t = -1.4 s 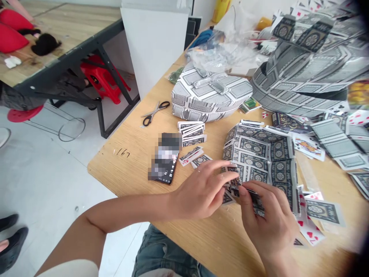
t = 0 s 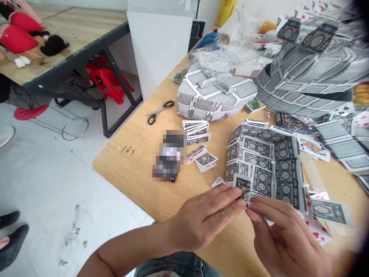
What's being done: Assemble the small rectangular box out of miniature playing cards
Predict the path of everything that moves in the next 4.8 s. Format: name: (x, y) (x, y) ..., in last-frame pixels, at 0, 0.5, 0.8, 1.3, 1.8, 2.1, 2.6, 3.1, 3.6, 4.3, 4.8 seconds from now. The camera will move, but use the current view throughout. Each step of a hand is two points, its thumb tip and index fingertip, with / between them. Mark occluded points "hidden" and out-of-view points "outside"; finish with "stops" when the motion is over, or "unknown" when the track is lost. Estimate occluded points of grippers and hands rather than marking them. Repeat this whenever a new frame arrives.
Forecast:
folded playing-card strip: (248, 197) (236, 207) (245, 209) (247, 214) (242, 207) (243, 207) (243, 205) (240, 204) (239, 205) (241, 200) (271, 213)
left hand: (228, 221)/(250, 205) (232, 211)/(241, 197) (222, 198)/(230, 195) (221, 201)/(229, 204) (227, 205)/(233, 197) (231, 205)/(234, 196) (221, 202)/(228, 184) (174, 165)/(171, 152) (191, 190)/(194, 176) (234, 202)/(230, 180) (252, 204)/(237, 173)
right hand: (249, 208)/(247, 208) (240, 214)/(228, 204) (256, 211)/(248, 202) (242, 212)/(237, 200) (238, 208)/(235, 198) (236, 208)/(236, 201) (244, 209)/(242, 206) (241, 208)/(239, 205) (239, 210)/(239, 207) (241, 209)/(240, 204) (282, 227)/(284, 218)

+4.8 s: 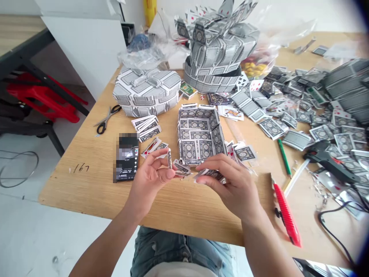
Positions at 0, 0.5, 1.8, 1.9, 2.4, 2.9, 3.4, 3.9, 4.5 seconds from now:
folded playing-card strip: (190, 171) (194, 169) (198, 166) (198, 164) (193, 153) (188, 155) (185, 157) (185, 158) (188, 160)
left hand: (175, 170)/(170, 151) (186, 170)/(175, 150) (204, 174)/(187, 151) (204, 174)/(189, 149) (174, 146)/(178, 137) (186, 164)/(179, 146) (185, 167)/(181, 147) (184, 165)/(184, 149) (185, 166)/(184, 150)
right hand: (197, 177)/(197, 170) (201, 179)/(201, 170) (202, 175)/(199, 173) (204, 174)/(198, 172) (196, 153)/(190, 151) (190, 156)/(184, 153) (185, 158)/(174, 148) (188, 160)/(178, 155) (192, 162)/(185, 161)

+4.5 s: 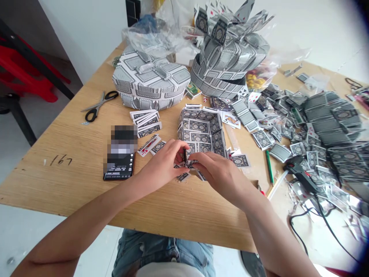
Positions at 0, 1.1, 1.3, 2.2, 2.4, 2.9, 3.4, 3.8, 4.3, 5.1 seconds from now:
folded playing-card strip: (192, 163) (197, 165) (197, 166) (199, 165) (199, 165) (198, 164) (190, 161) (189, 160) stops
left hand: (187, 169)/(189, 152) (187, 170)/(190, 147) (187, 169)/(192, 145) (188, 167)/(193, 143) (188, 167)/(193, 144) (187, 166)/(193, 144) (187, 166)/(193, 144) (186, 168)/(193, 142) (188, 167)/(190, 147) (188, 167)/(189, 148)
right hand: (197, 166)/(189, 164) (204, 163)/(196, 158) (206, 162)/(197, 158) (206, 160)/(195, 159) (205, 161)/(193, 160) (203, 164)/(192, 161) (195, 164)/(184, 157) (194, 167)/(187, 163) (192, 163)/(191, 167) (192, 162)/(193, 171)

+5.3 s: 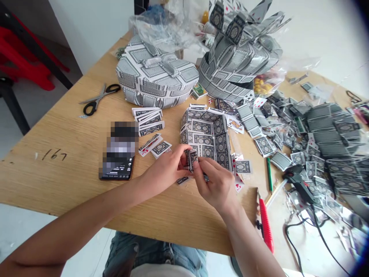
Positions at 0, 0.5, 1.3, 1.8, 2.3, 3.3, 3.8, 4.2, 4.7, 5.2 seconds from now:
folded playing-card strip: (194, 162) (195, 163) (198, 166) (195, 166) (194, 166) (200, 171) (202, 170) stops
black smartphone: (119, 151) (119, 151) (119, 151) (122, 144) (100, 155) stops
left hand: (190, 173)/(193, 152) (192, 173)/(194, 154) (167, 151)/(158, 121) (135, 150)/(114, 127) (169, 165)/(169, 134) (196, 174)/(196, 152) (193, 175)/(199, 153) (195, 178)/(199, 156) (199, 177)/(206, 148) (196, 174)/(206, 153)
right hand: (197, 165)/(197, 178) (194, 164)/(198, 175) (198, 160)/(195, 174) (197, 161)/(193, 173) (197, 159)/(193, 171) (202, 175)/(195, 170) (205, 175)/(202, 164) (214, 178)/(208, 176) (212, 178)/(206, 178) (205, 177)/(204, 174)

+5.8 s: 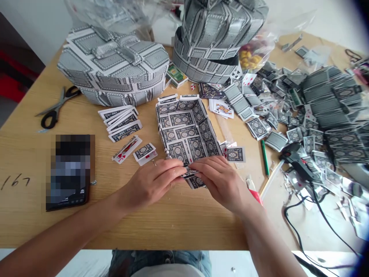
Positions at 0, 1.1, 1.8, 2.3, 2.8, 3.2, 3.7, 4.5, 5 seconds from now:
folded playing-card strip: (188, 171) (181, 171) (187, 179) (190, 180) (190, 182) (189, 179) (189, 176) stops
open rectangular playing-card box: (187, 133) (190, 135) (187, 139) (188, 142) (190, 143) (196, 140) (202, 137) (204, 138) (205, 137)
left hand: (178, 181)/(188, 171) (178, 175)/(173, 172) (148, 202)/(145, 200) unknown
right hand: (197, 174)/(188, 169) (186, 177)/(179, 172) (184, 184)/(183, 164) (187, 184)/(190, 163) (193, 179)/(190, 167) (198, 178)/(189, 174) (199, 178)/(191, 175) (203, 178)/(193, 176) (204, 178)/(194, 178)

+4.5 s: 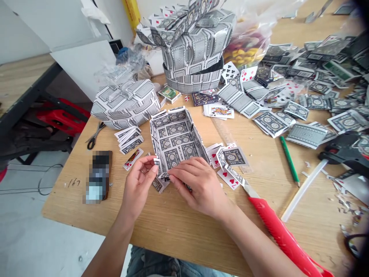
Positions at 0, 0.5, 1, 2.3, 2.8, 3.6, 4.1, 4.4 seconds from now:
open rectangular playing-card box: (178, 143) (178, 143) (178, 142) (176, 144) (176, 146) (169, 149) stops
left hand: (157, 165)/(155, 158) (160, 166)/(157, 159) (159, 162)/(158, 158) (160, 166)/(155, 160) (160, 167)/(156, 160) (163, 184)/(162, 183) (159, 182)/(159, 179) (158, 183)/(159, 173)

